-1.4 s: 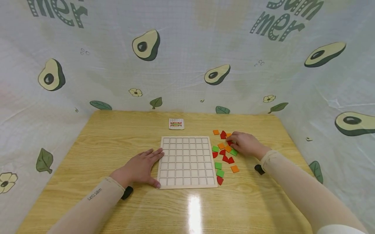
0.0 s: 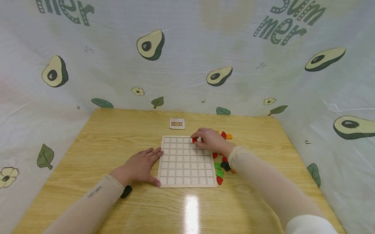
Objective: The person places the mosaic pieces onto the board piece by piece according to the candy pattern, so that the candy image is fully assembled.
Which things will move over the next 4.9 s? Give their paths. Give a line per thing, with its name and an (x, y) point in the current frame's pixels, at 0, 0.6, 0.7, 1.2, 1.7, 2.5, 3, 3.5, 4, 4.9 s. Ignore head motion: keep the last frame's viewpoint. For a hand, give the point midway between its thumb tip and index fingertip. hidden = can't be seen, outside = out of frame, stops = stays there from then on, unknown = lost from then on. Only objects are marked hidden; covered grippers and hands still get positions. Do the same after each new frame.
red quarter-circle mosaic tile: (195, 140) (170, 148) (169, 149) (167, 150) stops
right hand: (194, 142) (168, 151) (167, 151) (165, 152) (164, 152) (190, 145) (215, 148) (227, 155) (227, 160) (227, 162)

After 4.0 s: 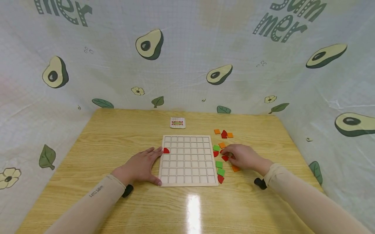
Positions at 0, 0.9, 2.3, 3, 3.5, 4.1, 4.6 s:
red quarter-circle mosaic tile: (225, 158) (225, 158) (187, 148) (173, 151) stops
right hand: (227, 159) (227, 161) (188, 150) (173, 152) (173, 153) (187, 148) (214, 147)

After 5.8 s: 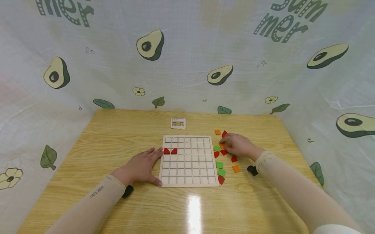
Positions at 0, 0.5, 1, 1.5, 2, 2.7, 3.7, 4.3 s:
orange square mosaic tile: (222, 146) (222, 146) (223, 144) (221, 144) (212, 143) (185, 148) (181, 151) (181, 151)
right hand: (225, 147) (223, 147) (225, 146) (222, 145) (213, 144) (184, 150) (182, 151) (218, 143)

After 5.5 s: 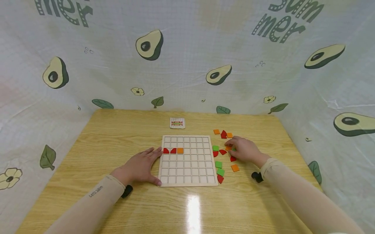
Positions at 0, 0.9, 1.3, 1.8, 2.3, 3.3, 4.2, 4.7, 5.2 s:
orange square mosaic tile: (229, 148) (228, 147) (217, 144) (189, 149) stops
right hand: (229, 150) (229, 149) (218, 145) (188, 149) (186, 152) (211, 144) (223, 153) stops

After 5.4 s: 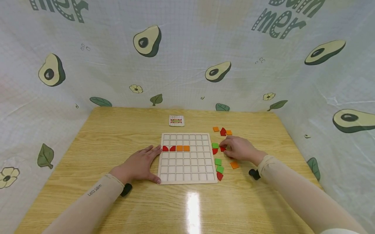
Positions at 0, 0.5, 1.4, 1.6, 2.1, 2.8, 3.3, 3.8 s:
red quarter-circle mosaic tile: (223, 149) (223, 149) (223, 148) (223, 147) (219, 143) (195, 146) stops
right hand: (224, 151) (224, 151) (223, 150) (224, 150) (219, 146) (193, 149) stops

